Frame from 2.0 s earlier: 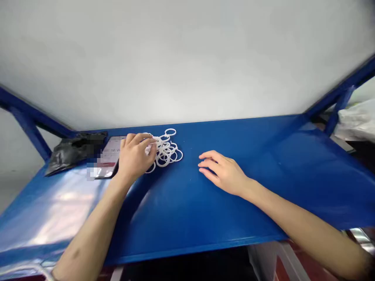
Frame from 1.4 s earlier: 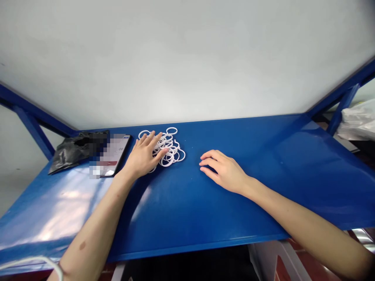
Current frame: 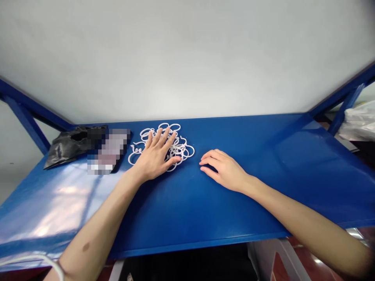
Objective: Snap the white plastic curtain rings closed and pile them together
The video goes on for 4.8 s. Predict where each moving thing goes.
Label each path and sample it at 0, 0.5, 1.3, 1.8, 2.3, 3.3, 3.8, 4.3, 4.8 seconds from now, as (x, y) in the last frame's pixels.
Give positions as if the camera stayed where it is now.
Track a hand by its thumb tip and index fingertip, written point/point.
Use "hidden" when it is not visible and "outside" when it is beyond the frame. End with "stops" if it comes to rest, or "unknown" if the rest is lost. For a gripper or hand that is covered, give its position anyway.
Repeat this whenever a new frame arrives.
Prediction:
white plastic curtain ring: hidden hidden hidden hidden hidden (190, 151) (197, 154) (199, 156) (200, 158)
left hand: (180, 157)/(176, 133) (184, 159)/(177, 132) (172, 153)/(156, 128) (172, 139)/(164, 125) (177, 135)/(171, 133) (186, 152)/(187, 141) (191, 159)/(189, 144) (187, 157)/(187, 143) (194, 153)/(193, 152)
right hand: (202, 168)/(200, 167) (202, 168)/(200, 166) (203, 169)/(200, 167) (202, 169)/(201, 167) (201, 169)/(200, 167) (201, 166)/(198, 163) (199, 161)/(201, 160) (200, 162)/(201, 162) (202, 168)/(199, 153)

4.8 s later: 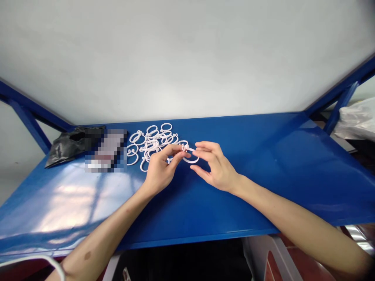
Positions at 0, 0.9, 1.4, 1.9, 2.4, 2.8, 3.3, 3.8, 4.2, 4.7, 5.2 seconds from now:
white plastic curtain ring: (191, 156) (194, 160) (227, 146) stops
white plastic curtain ring: hidden hidden hidden (198, 156) (193, 163) (192, 163) (225, 147) stops
white plastic curtain ring: hidden hidden hidden (187, 144) (187, 144) (187, 144) (185, 147) (197, 156) (192, 160) (193, 162) (192, 163)
left hand: (186, 152)/(186, 151) (191, 159)/(192, 158) (182, 151)/(185, 148) (187, 159)/(196, 158) (190, 159)/(194, 160) (190, 162)/(196, 158) (186, 153)/(188, 151) (194, 165)/(197, 162) (187, 158)/(191, 161) (189, 160)/(192, 161) (188, 162)/(190, 167)
right hand: (194, 166)/(190, 151) (200, 161)/(193, 161) (229, 138)/(227, 134) (202, 154)/(198, 147) (199, 164)/(191, 160) (199, 166)/(190, 164) (224, 139)/(221, 135) (202, 155)/(199, 148) (199, 165)/(194, 163) stops

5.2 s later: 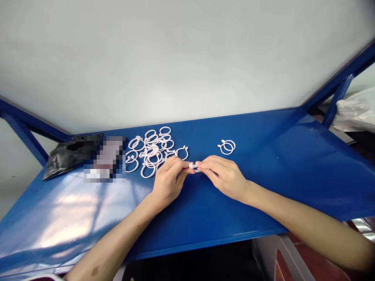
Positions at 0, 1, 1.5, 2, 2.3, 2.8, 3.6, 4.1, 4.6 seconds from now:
white plastic curtain ring: (194, 167) (220, 145) (220, 145) (220, 145) (220, 145) hidden hidden hidden hidden
white plastic curtain ring: (182, 154) (194, 158) (196, 161) (193, 169) (194, 171) (223, 146) (221, 144) stops
white plastic curtain ring: hidden hidden hidden hidden hidden hidden (185, 158) (195, 158) (200, 162)
left hand: (190, 165)/(191, 170) (198, 167)/(196, 167) (189, 161)/(187, 155) (190, 166)/(190, 169) (190, 167)/(191, 172) (186, 163)/(183, 158) (190, 163)/(186, 167) (193, 165)/(187, 161) (188, 161)/(184, 164)
right hand: (201, 169)/(196, 169) (199, 161)/(199, 161) (202, 161)/(198, 156) (202, 172)/(195, 171) (201, 173)/(193, 174) (223, 139)/(218, 138) (198, 164)/(194, 156) (200, 159)/(201, 162) (202, 156)/(197, 158)

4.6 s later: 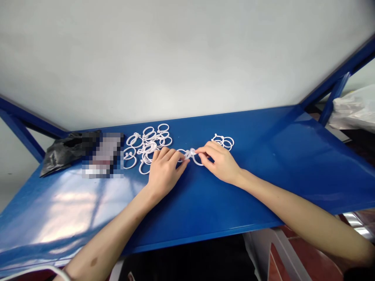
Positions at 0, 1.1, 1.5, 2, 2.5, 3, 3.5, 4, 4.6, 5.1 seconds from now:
white plastic curtain ring: (199, 158) (193, 164) (199, 162) (217, 145) (217, 142) (217, 142) (217, 142) hidden hidden hidden
white plastic curtain ring: hidden (184, 156) (184, 156) (185, 155) (194, 159) (193, 162) (194, 163) (228, 133) stops
white plastic curtain ring: hidden (179, 151) (179, 151) (179, 151) (179, 151) (179, 151) (179, 151) (179, 152) (195, 156) (194, 165)
left hand: (187, 158)/(182, 161) (188, 159)/(189, 162) (194, 164)/(193, 162) (186, 158)/(185, 161) (194, 164)/(195, 161) (194, 162)/(194, 162) (195, 164)/(197, 162) (182, 156)/(181, 157) (192, 162)/(192, 161) (191, 163)/(196, 169)
right hand: (201, 153)/(196, 154) (198, 164)/(195, 165) (201, 159)/(194, 159) (209, 144)/(206, 142) (199, 156)/(198, 159) (198, 163)/(195, 164) (198, 164)/(196, 164) (224, 133)/(220, 129) (202, 155)/(199, 154) (199, 165)/(193, 165)

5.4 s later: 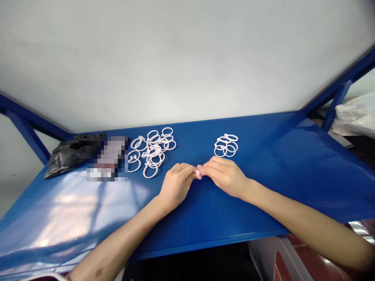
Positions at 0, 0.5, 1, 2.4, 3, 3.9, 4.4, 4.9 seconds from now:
white plastic curtain ring: (198, 173) (232, 139) (232, 139) hidden hidden hidden hidden hidden
white plastic curtain ring: hidden hidden (190, 157) (202, 167) (196, 169) (216, 138) stops
white plastic curtain ring: hidden hidden hidden hidden hidden (191, 164) (200, 168) (201, 176)
left hand: (195, 169)/(199, 177) (161, 149)/(158, 152) (193, 166)/(193, 166) (195, 165)/(196, 165) (189, 166)/(195, 169) (187, 160)/(188, 158) (196, 165)/(198, 164) (198, 168)/(200, 175)
right hand: (204, 171)/(197, 174) (228, 137)/(225, 130) (199, 171)/(195, 161) (205, 161)/(198, 158) (201, 174)/(193, 173) (203, 165)/(198, 155) (202, 166)/(197, 166) (205, 171)/(195, 166)

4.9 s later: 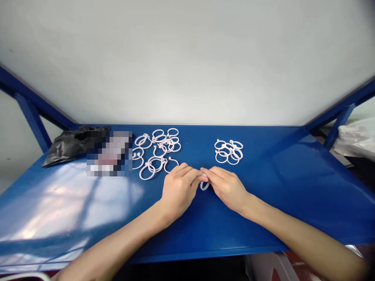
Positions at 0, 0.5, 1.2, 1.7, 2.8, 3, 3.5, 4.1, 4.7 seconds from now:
white plastic curtain ring: (204, 181) (204, 181) (237, 148) (236, 149) (236, 149) hidden hidden hidden hidden
white plastic curtain ring: (171, 165) (171, 165) (187, 165) (198, 165) (200, 175) (213, 158) (212, 152) stops
white plastic curtain ring: (159, 151) (159, 151) (159, 151) (159, 151) (159, 151) (160, 152) (163, 154) (200, 168) (200, 175)
left hand: (202, 173)/(203, 180) (198, 171)/(201, 178) (182, 167)/(182, 169) (201, 178)/(201, 183) (197, 172)/(201, 176) (186, 157)/(183, 152) (168, 148)/(166, 151) (194, 163)/(191, 159) (197, 169)/(199, 171)
right hand: (208, 176)/(198, 171) (208, 177)/(200, 173) (233, 143)/(234, 135) (204, 170)/(201, 165) (206, 176)/(198, 176) (216, 153)/(211, 152) (218, 153)/(213, 151) (206, 168)/(202, 161) (204, 177)/(196, 175)

